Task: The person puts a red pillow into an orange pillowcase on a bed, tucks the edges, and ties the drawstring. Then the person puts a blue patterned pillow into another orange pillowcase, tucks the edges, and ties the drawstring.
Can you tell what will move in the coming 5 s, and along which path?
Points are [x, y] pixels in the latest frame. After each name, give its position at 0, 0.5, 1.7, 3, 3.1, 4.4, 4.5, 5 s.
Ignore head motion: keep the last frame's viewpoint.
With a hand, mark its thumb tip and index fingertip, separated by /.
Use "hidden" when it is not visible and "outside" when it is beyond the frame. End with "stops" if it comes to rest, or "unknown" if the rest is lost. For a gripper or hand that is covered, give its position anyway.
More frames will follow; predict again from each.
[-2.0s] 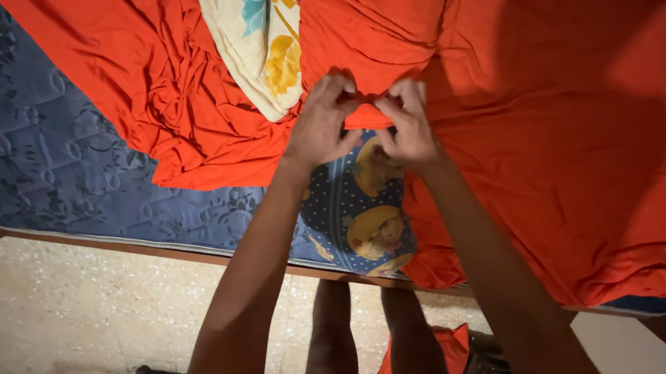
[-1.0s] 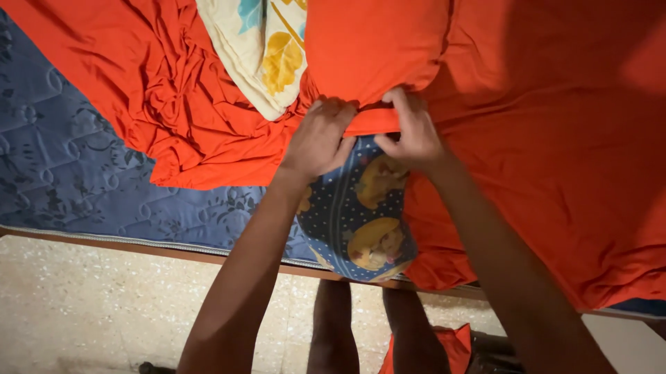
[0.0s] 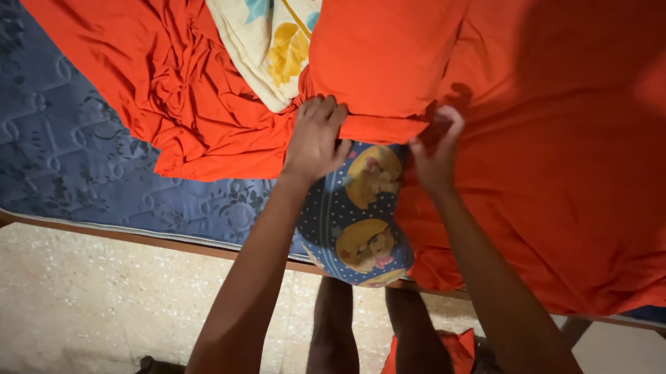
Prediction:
blue patterned bolster pillow: [356, 214] [371, 205] [343, 206] [322, 203] [321, 205] [336, 204] [332, 207] [332, 208]
orange drawstring pillowcase: [380, 62] [394, 32] [383, 12] [376, 41] [376, 40] outside outside outside
left hand: [349, 137]/[345, 115] [358, 89]/[356, 71] [355, 109]/[347, 74] [302, 99]/[316, 71] [319, 101]/[320, 69] [360, 89]/[358, 84] [352, 79]/[353, 76] [344, 91]/[348, 84]
right hand: [414, 136]/[447, 108] [416, 87]/[447, 66] [373, 90]/[371, 51] [385, 134]/[408, 99] [384, 124]/[422, 89] [378, 106]/[386, 82] [365, 134]/[374, 109] [364, 140]/[376, 116]

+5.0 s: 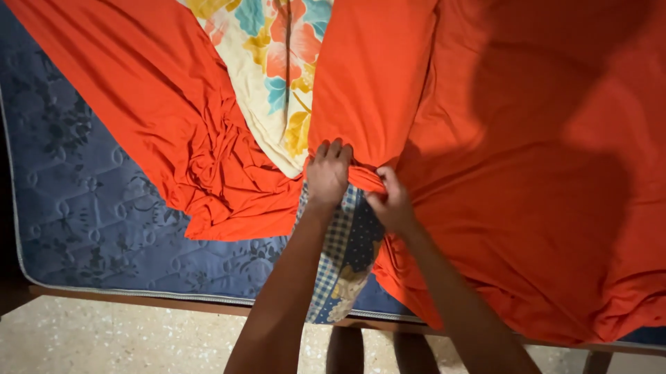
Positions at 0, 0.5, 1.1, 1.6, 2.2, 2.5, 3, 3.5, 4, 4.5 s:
blue patterned bolster pillow: [344, 252] [347, 252] [369, 245] [366, 259] [348, 260] [350, 268] [358, 262] [362, 268] [356, 278] [352, 274]
orange drawstring pillowcase: [369, 85] [370, 98] [365, 95] [357, 109] [350, 121] [346, 124] [319, 125] [314, 127] [320, 140] [322, 144]
left hand: [347, 156]/[350, 151] [347, 185]/[341, 162] [329, 179]/[334, 147] [352, 173]/[355, 173] [322, 172]/[321, 173] [326, 222]/[307, 190] [305, 211]/[299, 185] [352, 222]/[337, 206] [333, 212]/[336, 211] [326, 230]/[320, 217]
right hand: [366, 193]/[374, 174] [395, 159]/[383, 173] [379, 161]/[382, 150] [364, 176]/[367, 158] [368, 208]/[373, 187] [363, 178]/[374, 168] [345, 202]/[338, 184] [355, 204]/[343, 181] [358, 231]/[364, 225] [377, 194]/[384, 175]

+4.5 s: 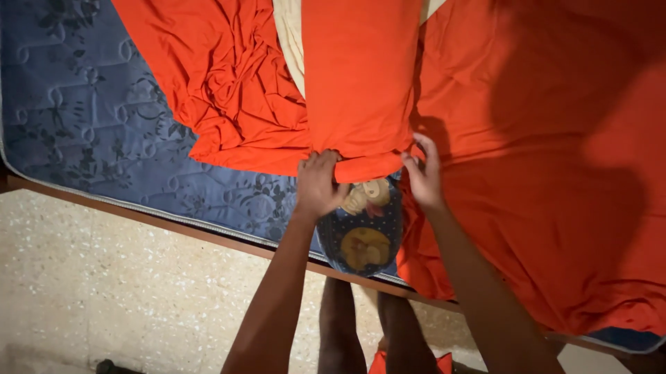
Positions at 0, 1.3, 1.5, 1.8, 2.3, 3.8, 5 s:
blue patterned bolster pillow: [361, 226] [334, 222] [330, 229] [327, 231] [325, 229] [328, 236] [313, 216]
orange drawstring pillowcase: [360, 85] [285, 88] [287, 98] [284, 108] [281, 124] [268, 138] [213, 50]
left hand: [345, 177]/[340, 163] [312, 179]/[306, 166] [313, 176]/[294, 150] [294, 179]/[287, 157] [287, 197]/[266, 176] [302, 204]/[297, 196] [196, 194]/[195, 167]
right hand: [404, 152]/[414, 135] [329, 160]/[320, 137] [331, 190]/[327, 172] [340, 194]/[333, 176] [338, 162]/[353, 137] [329, 205]/[320, 189] [365, 127]/[370, 120]

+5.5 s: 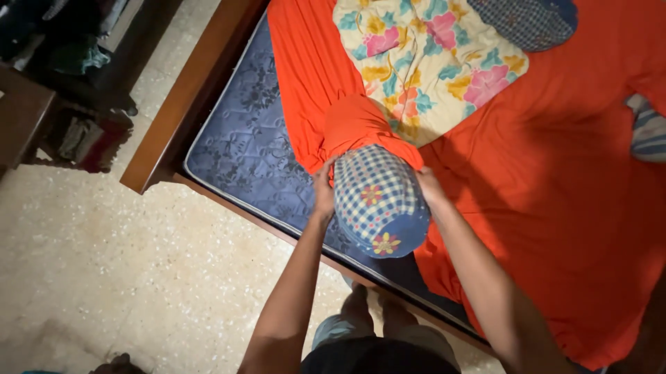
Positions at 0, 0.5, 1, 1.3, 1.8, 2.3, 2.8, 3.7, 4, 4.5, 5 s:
blue patterned bolster pillow: [379, 201] [375, 189] [399, 143] [399, 165] [383, 147] [393, 149] [380, 157] [360, 184] [361, 184] [384, 190] [398, 201]
orange drawstring pillowcase: [360, 125] [368, 125] [361, 208] [356, 216] [363, 216] [369, 221] [376, 225] [374, 246] [370, 245] [376, 247] [346, 226]
left hand: [347, 175]/[337, 154] [335, 151]/[334, 158] [344, 134]/[344, 150] [345, 153]/[344, 161] [326, 151]/[328, 157] [334, 163]/[340, 171] [326, 196]/[326, 197] [319, 191]/[324, 200] [322, 185]/[323, 185] [316, 167]/[328, 177] [341, 155]/[347, 157]
right hand: [402, 166]/[404, 172] [401, 153]/[399, 158] [424, 162]/[417, 166] [426, 174]/[418, 176] [413, 179]/[406, 175] [410, 189]/[413, 183] [414, 202]/[412, 197] [423, 199]/[426, 178] [416, 171]/[411, 168] [430, 167]/[432, 157] [442, 154]/[439, 144]

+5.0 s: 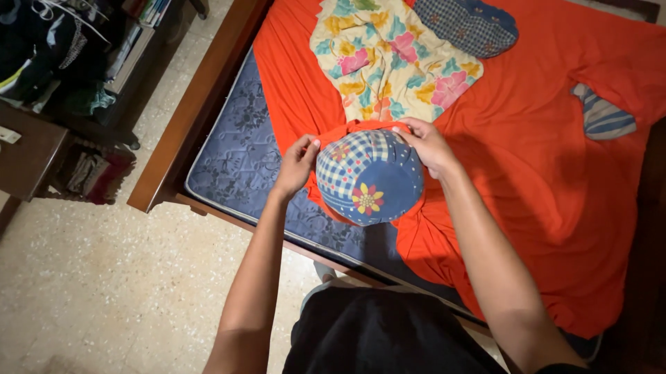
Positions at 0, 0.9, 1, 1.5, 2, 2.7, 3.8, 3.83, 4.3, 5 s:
blue patterned bolster pillow: [369, 177] [370, 166] [369, 163] [370, 149] [374, 142] [377, 135] [368, 131] [367, 132] [362, 123] [370, 134]
orange drawstring pillowcase: [328, 203] [328, 198] [337, 203] [348, 204] [355, 202] [362, 195] [352, 191] [350, 191] [344, 184] [351, 188]
left hand: [318, 144]/[324, 146] [311, 130]/[311, 135] [309, 129]/[309, 134] [307, 131]/[313, 138] [318, 135]/[321, 153] [332, 149]/[329, 153] [311, 132]/[315, 142] [310, 132]/[315, 141] [305, 124]/[312, 131] [311, 111]/[317, 114]
right hand: [397, 130]/[394, 122] [406, 145]/[402, 147] [405, 144]/[391, 152] [402, 152]/[394, 156] [410, 154]/[414, 151] [403, 154]/[410, 144] [398, 161]/[411, 141] [395, 161]/[407, 139] [405, 155]/[427, 137] [429, 147]/[429, 145]

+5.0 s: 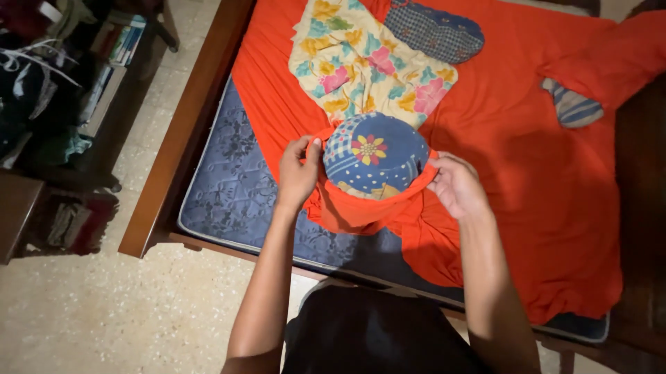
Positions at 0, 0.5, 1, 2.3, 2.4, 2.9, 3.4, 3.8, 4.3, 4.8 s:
blue patterned bolster pillow: [376, 156] [376, 162] [364, 146] [365, 133] [362, 132] [355, 139] stops
orange drawstring pillowcase: [364, 211] [364, 216] [352, 201] [363, 168] [363, 167] [361, 171] [354, 173] [355, 175] [353, 178] [358, 187]
left hand: [316, 141]/[322, 143] [312, 134]/[326, 140] [302, 119]/[313, 125] [320, 90]/[328, 95] [324, 95]/[324, 84] [334, 97]/[335, 90] [335, 99]/[340, 96] [338, 106]/[343, 107] [326, 99]/[350, 100] [341, 115]/[355, 123]
right hand: [433, 161]/[433, 159] [426, 155]/[426, 147] [418, 135]/[431, 121] [433, 126]/[423, 125] [430, 126]/[422, 128] [369, 101]/[356, 74] [332, 92]/[331, 83] [334, 97]/[337, 95] [332, 93]/[336, 97] [349, 78]/[355, 87]

